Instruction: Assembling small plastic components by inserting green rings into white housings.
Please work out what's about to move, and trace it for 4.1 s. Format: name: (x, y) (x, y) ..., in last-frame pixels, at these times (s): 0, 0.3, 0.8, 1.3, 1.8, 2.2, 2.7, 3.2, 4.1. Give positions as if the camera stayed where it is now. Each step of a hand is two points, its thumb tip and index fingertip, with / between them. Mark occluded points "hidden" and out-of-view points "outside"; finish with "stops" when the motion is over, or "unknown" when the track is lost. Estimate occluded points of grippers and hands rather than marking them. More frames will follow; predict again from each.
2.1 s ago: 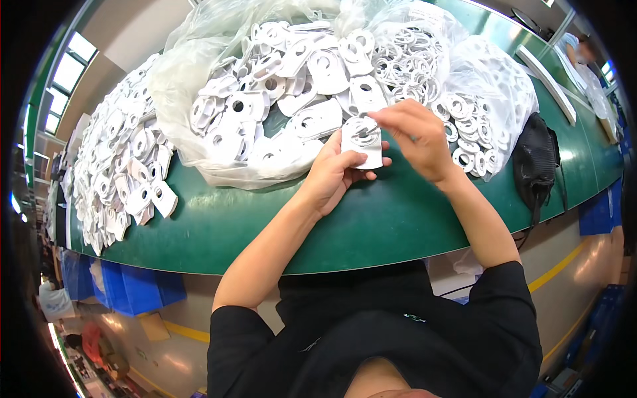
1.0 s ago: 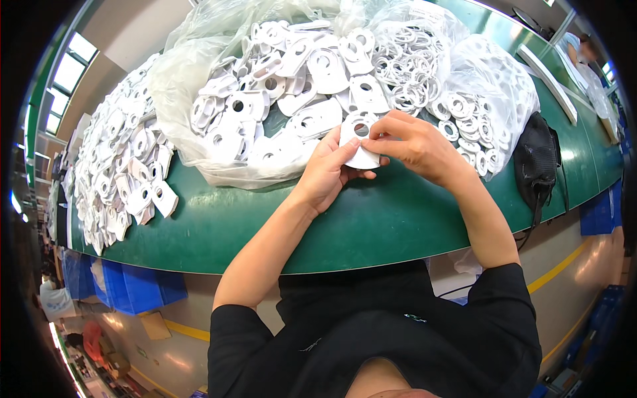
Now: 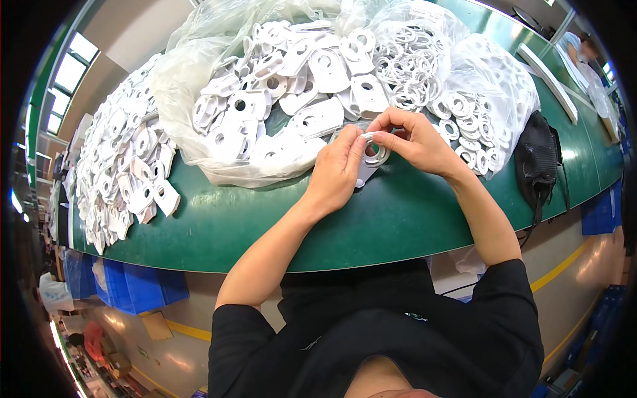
white plastic housing: (368, 158) (368, 160) (376, 150) (373, 147) (381, 134) (331, 111) hidden hidden hidden
white plastic split ring: (373, 149) (372, 151) (369, 148) (365, 143) (377, 122) hidden hidden hidden hidden
left hand: (363, 136)/(366, 149) (359, 138)/(356, 148) (357, 132)/(367, 143) (360, 131)/(356, 132) (379, 158)/(363, 140) (318, 115)/(320, 103) (177, 87)/(171, 78) (233, 99)/(237, 92) (346, 130)/(361, 128)
right hand: (376, 136)/(372, 135) (372, 130)/(373, 134) (377, 124)/(376, 128) (370, 131)/(373, 133) (382, 129)/(386, 121) (385, 119)/(378, 124) (390, 117)/(385, 116) (436, 112)/(436, 100) (371, 143)/(370, 128)

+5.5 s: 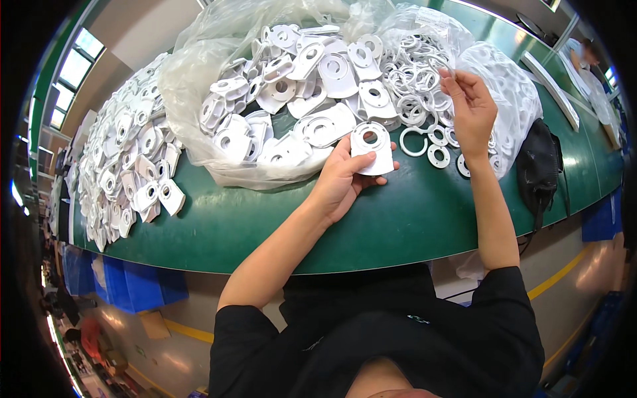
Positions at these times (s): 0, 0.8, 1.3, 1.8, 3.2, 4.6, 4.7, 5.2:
white plastic housing: (372, 148) (384, 163) (381, 163) (379, 178) (383, 146) hidden hidden hidden
white plastic washer ring: (370, 137) (387, 150) (386, 152) (383, 165) (382, 136) hidden hidden hidden
white plastic split ring: (448, 75) (387, 151) (388, 152) (385, 166) (382, 135) hidden hidden hidden
left hand: (375, 154)/(376, 132) (383, 170)/(387, 141) (384, 163)/(388, 144) (371, 151)/(373, 169) (380, 162)/(368, 145) (314, 111)/(296, 90) (327, 120)/(310, 99) (343, 137)/(325, 104)
right hand: (445, 79)/(450, 63) (392, 143)/(373, 134) (389, 134)/(382, 133) (383, 146)/(388, 147) (380, 132)/(386, 135) (419, 121)/(420, 116) (422, 124)/(422, 119) (440, 166)/(438, 143)

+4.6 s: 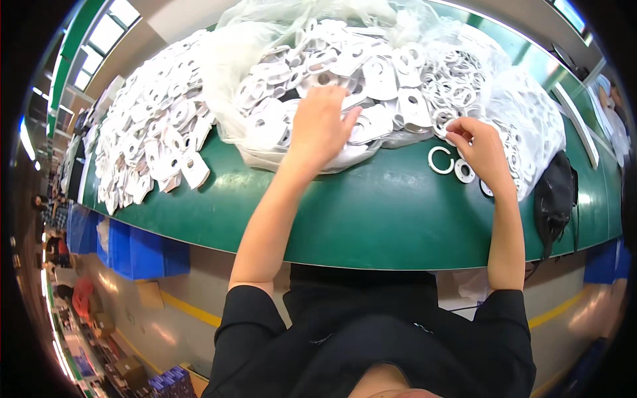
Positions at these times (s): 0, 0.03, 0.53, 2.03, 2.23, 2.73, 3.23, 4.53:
white plastic housing: (367, 123) (370, 123) (373, 117) (405, 167) (406, 167) stops
white plastic washer ring: (465, 171) (465, 171) (468, 169) (411, 156) (413, 156) (417, 161) (417, 157) (402, 167)
white plastic split ring: (441, 160) (441, 160) (441, 160) (427, 152) (419, 158) (417, 163) (417, 158) (400, 167)
left hand: (355, 108)/(339, 85) (366, 119)/(352, 96) (380, 138)/(367, 103) (405, 173)/(409, 150) (404, 172)/(410, 151) (410, 171)/(416, 153) (412, 167)/(414, 149) (396, 147)/(389, 158)
right hand: (453, 135)/(454, 130) (455, 139)/(456, 134) (465, 182)/(467, 160) (431, 137)/(425, 130) (421, 146)/(416, 140) (417, 155)/(409, 147) (423, 140)/(416, 143) (412, 152)/(409, 151)

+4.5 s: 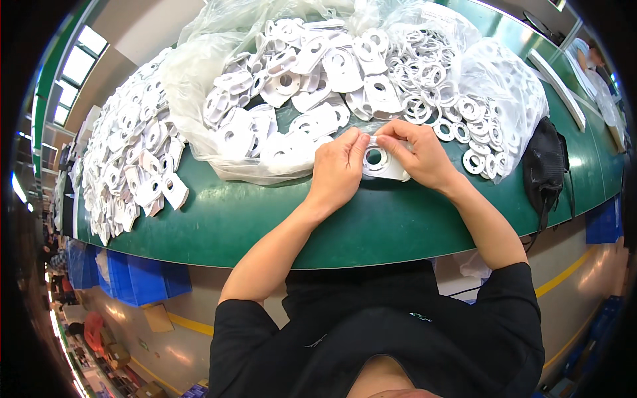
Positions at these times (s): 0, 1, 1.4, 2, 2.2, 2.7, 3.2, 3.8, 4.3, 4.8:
white plastic housing: (382, 160) (340, 123) hidden hidden hidden hidden hidden hidden hidden hidden
white plastic washer ring: (374, 157) (338, 112) hidden hidden hidden hidden hidden hidden hidden hidden
white plastic split ring: (374, 157) (339, 112) hidden hidden hidden hidden hidden hidden hidden hidden
white plastic housing: (288, 153) (288, 153) (288, 153) (294, 151) (307, 102) (344, 139) (380, 159) (364, 141) (376, 145) (372, 149)
white plastic washer ring: hidden hidden hidden hidden (473, 97) (461, 81) (377, 148) (361, 129) (376, 133) (375, 136)
white plastic split ring: hidden hidden hidden hidden hidden hidden hidden (429, 98) (378, 133) (377, 136)
left hand: (365, 137)/(361, 150) (324, 122)/(323, 121) (127, 92)/(132, 90) (295, 143)/(284, 130) (302, 102)/(293, 98) (332, 137)/(343, 129) (367, 130)/(384, 129) (367, 135)/(376, 126) (377, 159)/(382, 128) (377, 149)/(382, 131)
right hand: (383, 140)/(381, 139) (390, 132)/(387, 130) (397, 125)/(395, 118) (449, 84)/(450, 77) (468, 96)/(473, 87) (464, 78)/(458, 71) (380, 133)/(375, 118) (426, 99)/(426, 92) (389, 122)/(389, 121) (386, 127)/(385, 123)

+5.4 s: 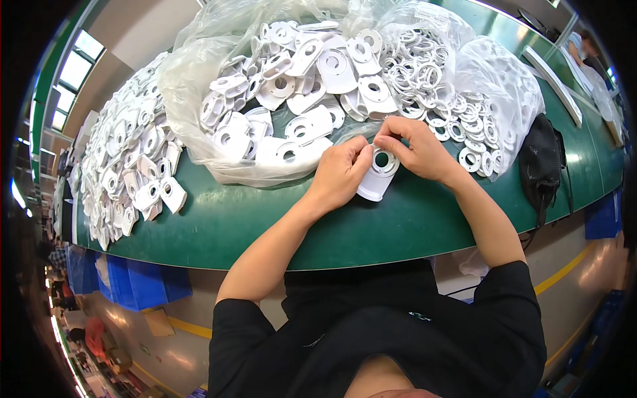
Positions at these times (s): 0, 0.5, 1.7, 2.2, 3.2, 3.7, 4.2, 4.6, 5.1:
white plastic housing: (377, 171) (383, 146) (374, 146) (252, 73) hidden hidden hidden hidden hidden
white plastic washer ring: (381, 159) (376, 143) (370, 134) hidden hidden hidden hidden hidden hidden
white plastic split ring: (383, 160) (376, 143) (370, 134) hidden hidden hidden hidden hidden hidden
white plastic housing: (233, 137) (233, 137) (233, 137) (233, 137) (233, 137) (308, 103) (302, 104) (362, 147) (382, 153)
white plastic washer ring: hidden hidden hidden hidden hidden (438, 128) (442, 108) (404, 105) (377, 144)
left hand: (369, 147)/(363, 155) (361, 135)/(375, 134) (376, 157)/(361, 129) (248, 80)/(253, 78) (290, 132)/(274, 96) (305, 107)/(306, 71) (310, 113)/(302, 101) (358, 118)/(375, 138) (369, 135)/(382, 140)
right hand: (379, 141)/(380, 142) (383, 123)/(376, 125) (374, 141)/(378, 128) (388, 124)/(385, 127) (440, 88)/(440, 89) (442, 129)/(451, 110) (443, 123)/(439, 102) (416, 99)/(403, 89) (394, 115)/(390, 106)

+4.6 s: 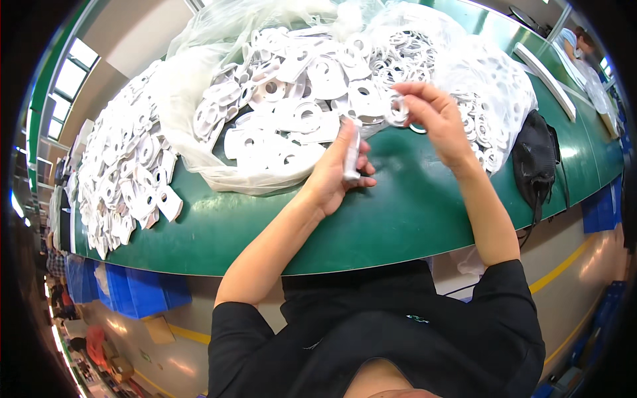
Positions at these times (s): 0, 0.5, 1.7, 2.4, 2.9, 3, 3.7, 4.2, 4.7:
white plastic housing: (352, 151) (373, 157) (360, 139) (375, 151) (367, 151) (372, 152) (368, 149) (374, 154) (368, 138)
white plastic washer ring: (396, 107) (370, 147) (357, 127) (377, 140) (369, 140) (374, 142) (369, 136) (371, 153) (367, 124)
white plastic split ring: hidden hidden (436, 97) (378, 140) (370, 140) (375, 142) (370, 136) (371, 153) (367, 124)
left hand: (350, 122)/(368, 142) (362, 139)/(375, 143) (364, 148)/(358, 123) (374, 160)/(376, 131) (371, 150)/(376, 134) (374, 154)/(377, 135) (359, 139)/(363, 146) (357, 134)/(364, 148) (372, 143)/(362, 135)
right hand: (407, 101)/(394, 91) (386, 118)/(382, 109) (429, 96)/(412, 90) (384, 121)/(384, 124) (378, 126)/(379, 126) (382, 119)/(382, 117) (380, 117)/(376, 127) (375, 134)/(374, 134) (377, 121)/(376, 127)

